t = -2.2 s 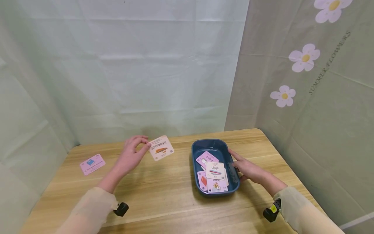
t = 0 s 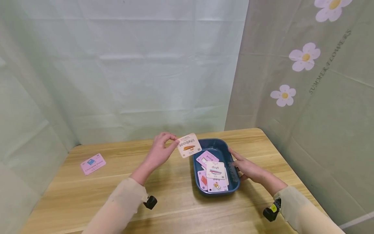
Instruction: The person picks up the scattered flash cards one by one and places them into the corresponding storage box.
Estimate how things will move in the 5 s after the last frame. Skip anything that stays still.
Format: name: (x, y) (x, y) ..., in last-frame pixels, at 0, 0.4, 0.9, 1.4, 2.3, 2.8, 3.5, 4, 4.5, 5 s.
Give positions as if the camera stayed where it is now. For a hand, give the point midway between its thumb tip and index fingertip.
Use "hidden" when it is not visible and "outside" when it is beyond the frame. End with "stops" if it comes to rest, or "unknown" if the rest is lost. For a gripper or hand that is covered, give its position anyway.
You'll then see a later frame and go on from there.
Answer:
cream lifeboat flash card: (189, 146) (194, 146) (197, 147) (203, 147) (208, 152) (209, 155) (210, 158) (209, 157) (206, 158) (206, 158)
left hand: (172, 142) (177, 142) (181, 142) (188, 143) (194, 146) (196, 149) (198, 151) (197, 151) (195, 148) (195, 143)

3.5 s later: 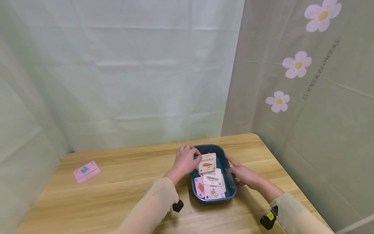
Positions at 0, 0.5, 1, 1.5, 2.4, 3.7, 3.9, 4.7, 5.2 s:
left hand: (195, 157) (194, 157) (192, 153) (192, 149) (184, 145) (158, 151) (151, 152) (125, 154) (110, 157)

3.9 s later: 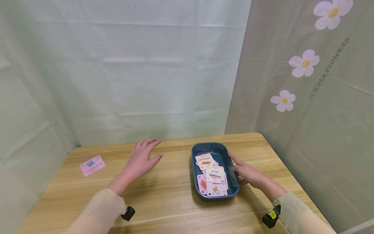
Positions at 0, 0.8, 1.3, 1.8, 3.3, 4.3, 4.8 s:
left hand: (155, 148) (129, 150) (114, 152) (101, 155) (80, 166) stops

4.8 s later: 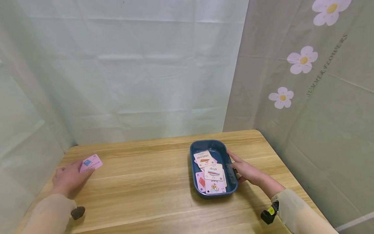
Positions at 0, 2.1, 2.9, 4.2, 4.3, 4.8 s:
pink Chinese book flash card: (91, 164) (82, 165) (81, 161) (81, 149) stops
left hand: (79, 164) (64, 162) (60, 158) (60, 148) (60, 148) (61, 145)

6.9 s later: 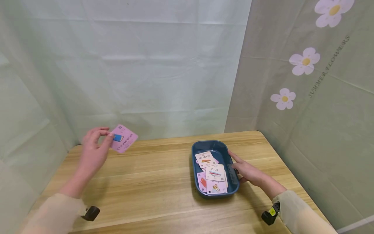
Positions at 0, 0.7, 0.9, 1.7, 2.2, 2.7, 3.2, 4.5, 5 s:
pink Chinese book flash card: (123, 139) (134, 137) (137, 137) (145, 139) (149, 140) (154, 140) (161, 142) (175, 146) (181, 148)
left hand: (104, 136) (117, 134) (120, 133) (129, 135) (133, 136) (139, 137) (145, 139) (160, 143) (168, 144)

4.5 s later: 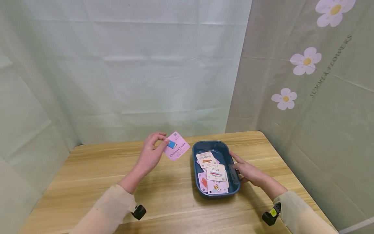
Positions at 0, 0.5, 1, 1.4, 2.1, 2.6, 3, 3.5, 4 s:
pink Chinese book flash card: (176, 146) (182, 148) (191, 149) (195, 151) (205, 157) (209, 161) (212, 167) (215, 173) (217, 177)
left hand: (161, 142) (169, 144) (177, 144) (182, 146) (193, 151) (198, 156) (203, 160) (208, 166) (209, 170)

